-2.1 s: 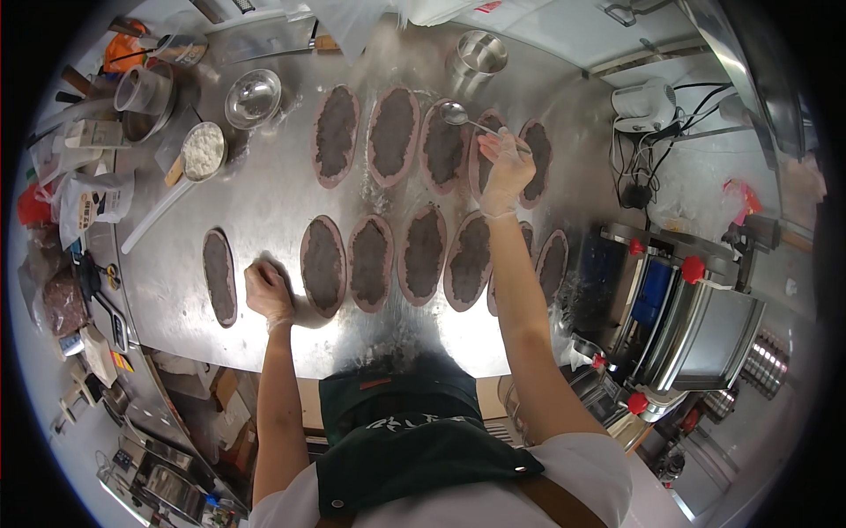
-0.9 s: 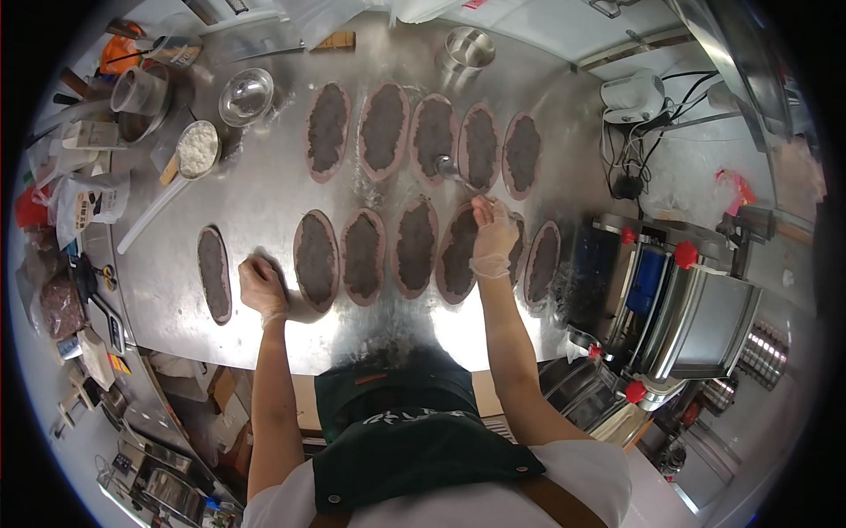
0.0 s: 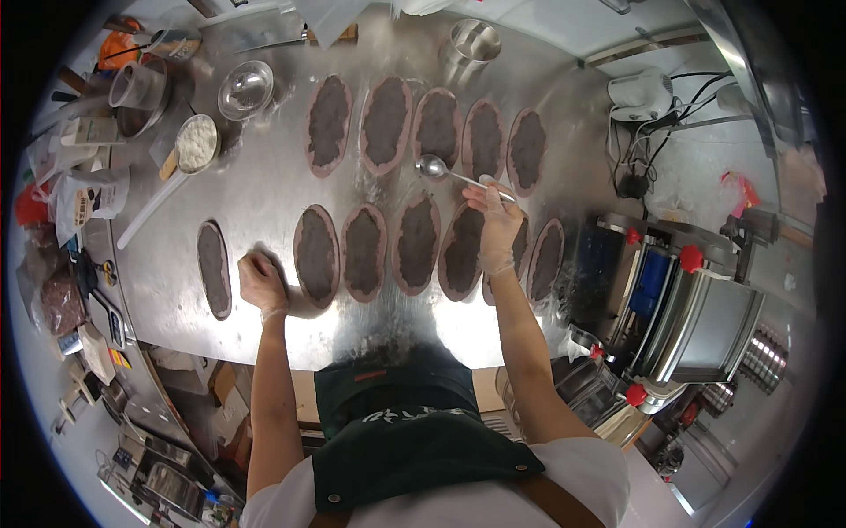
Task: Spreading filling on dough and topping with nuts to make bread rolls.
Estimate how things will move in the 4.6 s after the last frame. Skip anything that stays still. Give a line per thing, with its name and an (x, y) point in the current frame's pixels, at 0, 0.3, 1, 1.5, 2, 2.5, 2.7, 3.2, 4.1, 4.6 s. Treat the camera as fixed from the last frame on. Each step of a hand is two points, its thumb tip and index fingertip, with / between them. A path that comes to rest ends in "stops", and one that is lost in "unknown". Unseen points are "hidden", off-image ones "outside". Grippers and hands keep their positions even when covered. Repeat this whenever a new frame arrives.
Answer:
long metal spoon: (459, 177) (464, 176) (463, 153) (457, 184) (466, 181) (470, 192) (466, 157) (469, 145) (456, 155) (474, 121)
right hand: (494, 188)/(485, 181) (505, 188)/(495, 181) (500, 166)/(491, 160) (496, 190)/(486, 184) (504, 184)/(493, 181) (508, 195)/(499, 193) (504, 179)/(495, 172) (504, 161)/(495, 154) (491, 165)/(483, 157) (512, 139)/(502, 132)

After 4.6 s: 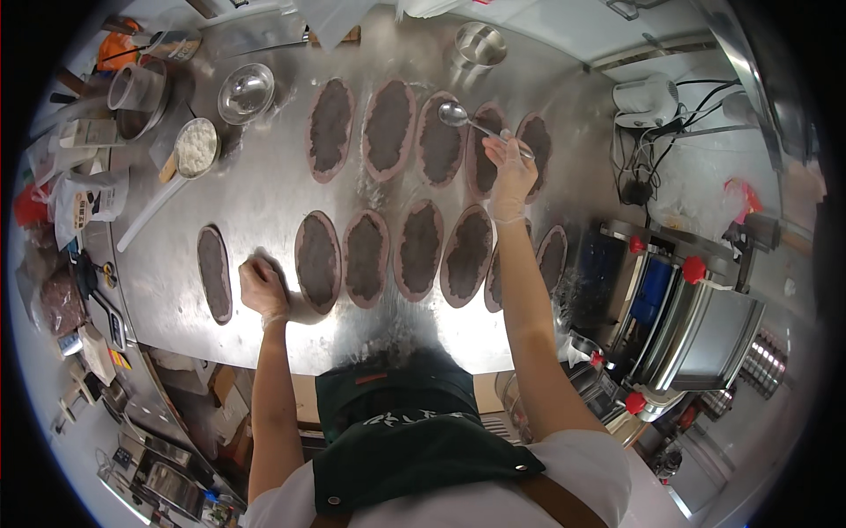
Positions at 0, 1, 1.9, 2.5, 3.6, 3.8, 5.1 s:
long metal spoon: (477, 127) (473, 131) (467, 162) (463, 185) (392, 265) (398, 268) (401, 263)
right hand: (516, 145)/(506, 138) (511, 139)/(504, 139) (511, 181)/(498, 175) (505, 198)/(495, 193) (428, 268)/(421, 264) (438, 279)/(429, 273) (404, 302)/(401, 290)

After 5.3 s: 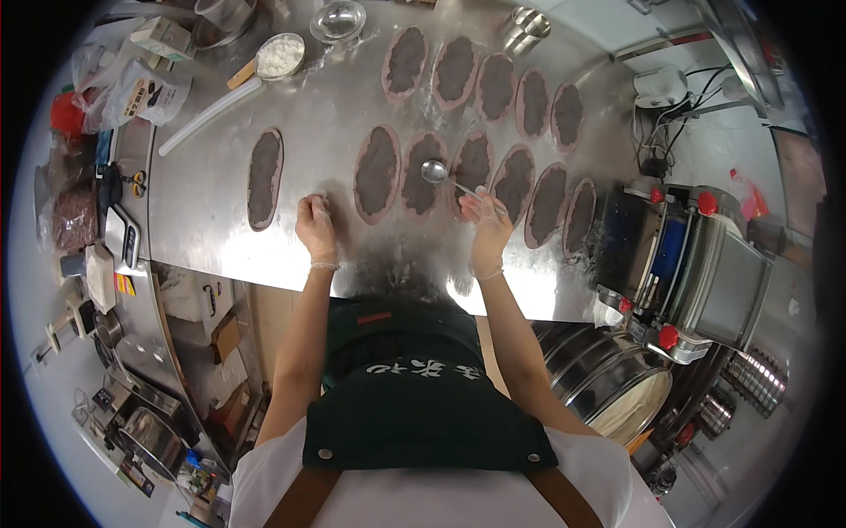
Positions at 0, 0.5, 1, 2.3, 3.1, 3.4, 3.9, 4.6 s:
long metal spoon: (455, 183) (439, 212) (449, 201) (238, 92) (246, 41) (231, 59) (213, 86) (218, 72)
left hand: (317, 199)/(324, 198) (310, 233)/(319, 233) (287, 237)/(297, 238) (232, 118)/(242, 121) (237, 54)/(240, 55) (203, 60)/(208, 56) (211, 108)/(214, 100) (226, 133)/(222, 120)
right hand: (487, 198)/(480, 191) (472, 222)/(463, 218) (473, 222)/(470, 216) (280, 202)/(281, 196) (344, 239)/(342, 235) (329, 226)/(328, 223) (321, 228)/(318, 225) (309, 232)/(310, 228)

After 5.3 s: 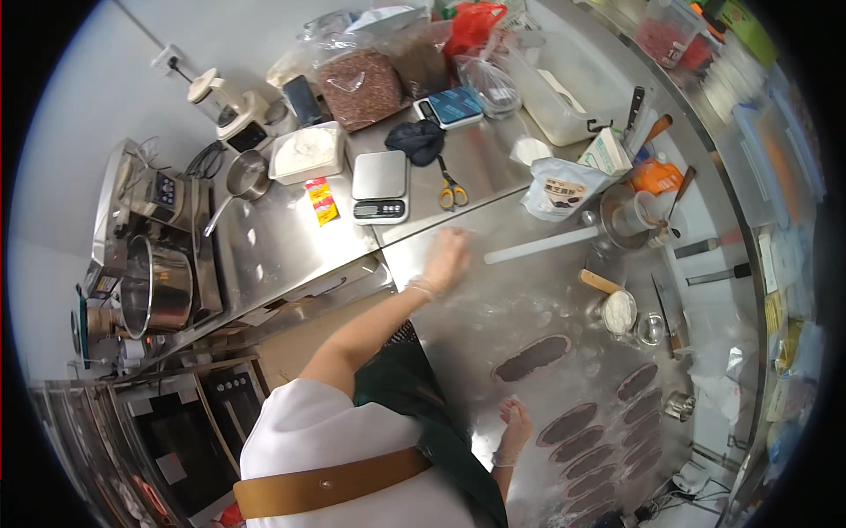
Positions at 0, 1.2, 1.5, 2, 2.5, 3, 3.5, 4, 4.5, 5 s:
clear plastic bag of chopped nuts: (358, 84) (358, 84) (354, 86) (359, 88) (358, 81) (349, 82) (369, 58) (458, 205) (477, 222) (462, 199)
left hand: (467, 253)/(471, 233) outside (345, 56)/(343, 48) (344, 54)/(349, 54) (351, 52)/(360, 45) (330, 53)/(329, 57) (330, 22)/(326, 35) (428, 142)/(423, 153) (452, 173)/(446, 170) (458, 145)/(460, 120)
right hand: (516, 407)/(513, 401) (450, 336)/(448, 334) (457, 316)/(454, 315) (431, 334)/(431, 332) (390, 89)/(398, 74) (369, 60)/(365, 70) (364, 86)/(367, 92) (488, 256)/(473, 257) (520, 251)/(535, 240) (477, 200)/(471, 177)

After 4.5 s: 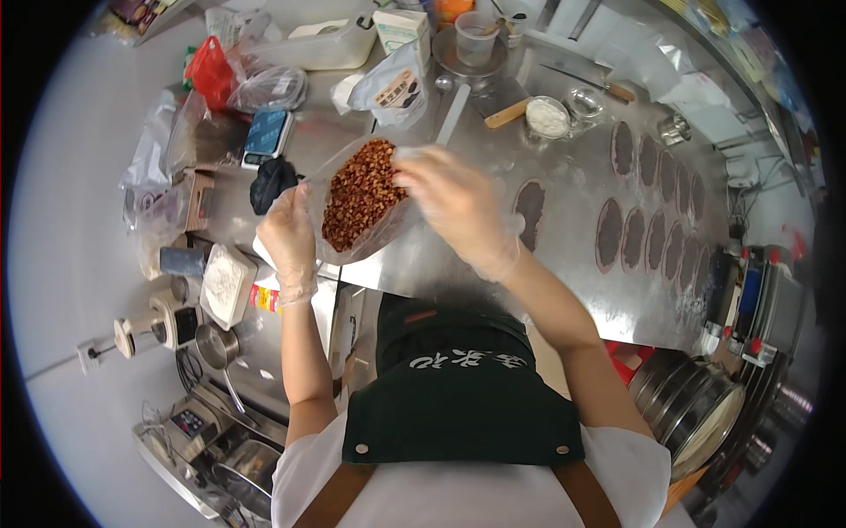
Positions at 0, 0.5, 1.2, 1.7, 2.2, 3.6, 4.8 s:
clear plastic bag of chopped nuts: (360, 195) (341, 187) (376, 183) (399, 137) (398, 139) (408, 156) (408, 102)
left hand: (302, 189)/(298, 190) (284, 164)/(265, 147) (376, 254)/(325, 203) (377, 183)/(351, 132) (363, 189)/(340, 128) (402, 39)/(394, 19) (365, 87)/(379, 78)
right hand: (401, 184)/(403, 162) (349, 175)/(327, 165) (368, 189)/(344, 166) (404, 144)/(398, 120) (388, 145)/(387, 117) (407, 166)/(405, 136) (403, 71)/(408, 61)

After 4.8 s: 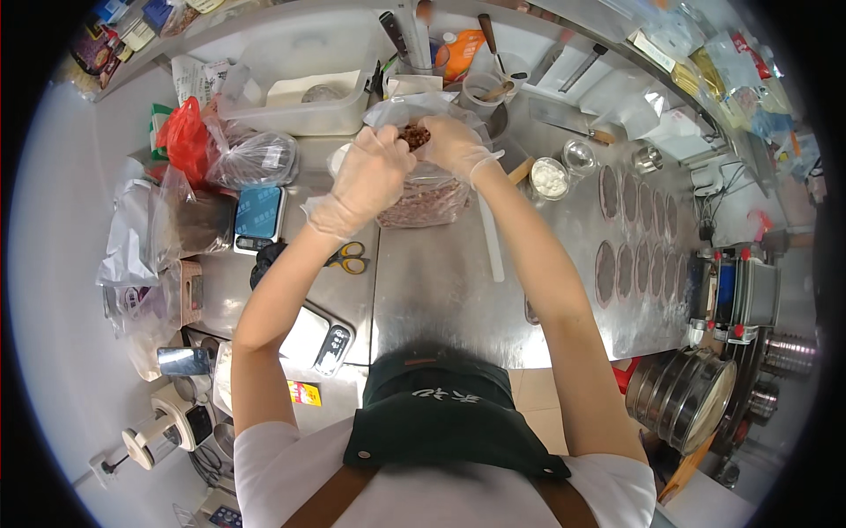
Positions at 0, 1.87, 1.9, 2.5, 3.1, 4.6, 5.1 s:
clear plastic bag of chopped nuts: (420, 178) (394, 168) stops
handful of chopped nuts: (415, 136) (547, 275) (547, 275) (535, 270) (535, 264) (531, 273) (535, 275)
left hand: (392, 174)/(405, 162) (521, 290)/(528, 275) (524, 291)/(530, 275) (526, 276)/(528, 259) (525, 272)/(529, 256) (519, 308)/(518, 288) (529, 311)/(526, 296)
right hand: (420, 147)/(422, 134) (542, 273)/(540, 275) (540, 274)/(539, 276) (543, 267)/(543, 266) (548, 260)/(544, 259) (541, 286)/(539, 284) (542, 289)/(546, 281)

